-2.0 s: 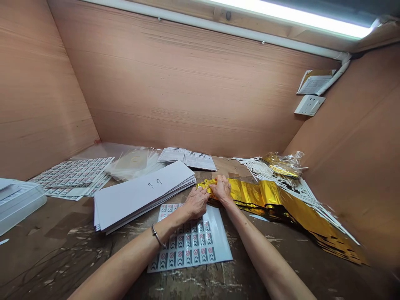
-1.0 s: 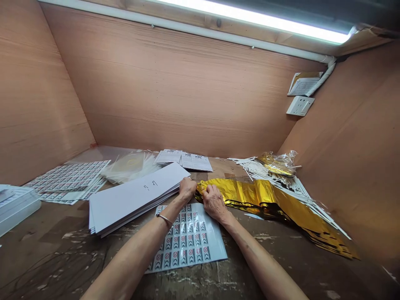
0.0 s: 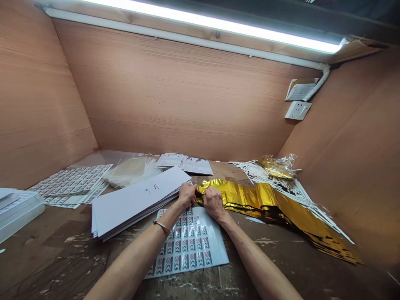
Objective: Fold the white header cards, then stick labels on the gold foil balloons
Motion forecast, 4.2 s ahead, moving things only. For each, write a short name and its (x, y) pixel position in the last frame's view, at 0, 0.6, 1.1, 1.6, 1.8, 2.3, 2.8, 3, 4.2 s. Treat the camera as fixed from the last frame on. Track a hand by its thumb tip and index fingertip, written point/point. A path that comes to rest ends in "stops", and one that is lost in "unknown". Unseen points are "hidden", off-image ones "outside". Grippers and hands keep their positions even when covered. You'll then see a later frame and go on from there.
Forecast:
small CE warning label: hidden hidden hidden hidden hidden hidden hidden (203, 219) (203, 185)
right hand: (206, 195)/(205, 197) (208, 190)/(207, 190) (215, 183)/(219, 189) unknown

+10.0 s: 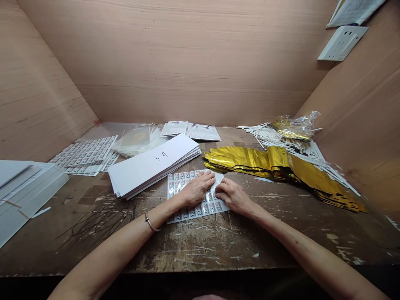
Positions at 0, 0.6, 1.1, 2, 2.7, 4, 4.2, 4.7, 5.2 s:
gold foil balloon: (239, 157) (239, 157) (239, 157) (239, 157) (239, 157) (241, 157) (241, 157) (248, 157) (310, 170)
small CE warning label: hidden (213, 189) (222, 162) (211, 151) (211, 151) hidden hidden hidden hidden
right hand: (217, 193)/(217, 193) (219, 193)/(215, 194) (222, 164)/(224, 161) (213, 152)/(214, 150) (213, 153)/(213, 151) (213, 163)/(211, 164) (213, 158)/(212, 160) (222, 145)/(222, 150) (336, 165)/(341, 162)

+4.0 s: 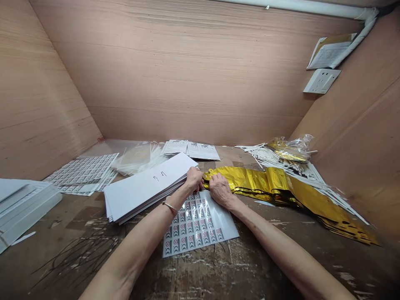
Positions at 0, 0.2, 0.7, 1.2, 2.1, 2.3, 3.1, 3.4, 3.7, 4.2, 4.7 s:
gold foil balloon: (241, 178) (241, 178) (249, 179) (312, 194) hidden hidden hidden hidden hidden hidden hidden
gold foil balloon: hidden hidden hidden (242, 185) (242, 185) (242, 185) (242, 185) (242, 185) (246, 177) stops
small CE warning label: hidden hidden hidden hidden hidden (218, 226) (226, 202) (220, 175) (214, 170) (214, 174) (213, 177)
left hand: (204, 174)/(206, 179) (203, 173)/(204, 178) (206, 176)/(203, 178) (216, 195)/(213, 196) (224, 211)/(216, 206) (223, 210)/(216, 206) (224, 211)/(217, 207) (211, 181)/(211, 186) (210, 176)/(210, 173) (217, 181)/(215, 182) (214, 184)/(212, 184)
right hand: (212, 184)/(210, 184) (212, 178)/(212, 180) (221, 166)/(221, 171) (337, 190)/(342, 188) (223, 234)/(221, 234) (223, 227)/(222, 232) (228, 203)/(230, 203) (219, 177)/(222, 174) (214, 173)/(217, 170) (216, 175)/(217, 173) (213, 178)/(215, 181)

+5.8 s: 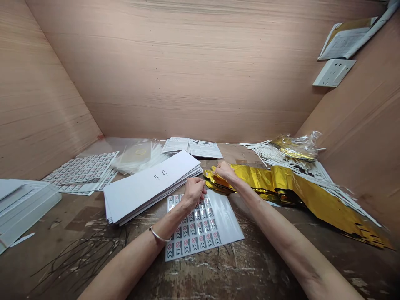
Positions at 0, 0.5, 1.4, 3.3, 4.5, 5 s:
sheet of CE warning labels: (202, 225) (202, 225) (202, 225) (203, 224) (209, 222) (209, 221)
left hand: (205, 183)/(207, 188) (212, 187)/(216, 189) (207, 175)/(206, 176) (215, 224)/(214, 204) (224, 230)/(219, 194) (223, 230)/(217, 192)
right hand: (214, 172)/(216, 174) (215, 173)/(215, 175) (210, 180)/(211, 178) unknown

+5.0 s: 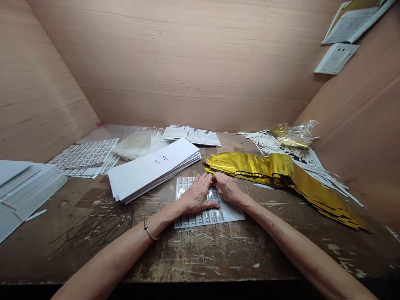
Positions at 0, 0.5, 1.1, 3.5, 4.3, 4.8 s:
gold foil balloon: (241, 163) (241, 163) (241, 163) (311, 185) hidden hidden
small CE warning label: (213, 181) (221, 160) (213, 157) hidden hidden hidden
left hand: (220, 207)/(215, 176) (221, 208)/(215, 178) (221, 208)/(215, 179) (216, 187)/(215, 186) (217, 187)/(215, 187) (213, 185)/(215, 187)
right hand: (217, 183)/(213, 184) (219, 160)/(223, 160) (213, 158)/(216, 156) (322, 175)/(313, 179) (218, 192)/(219, 193) (222, 192)/(217, 193)

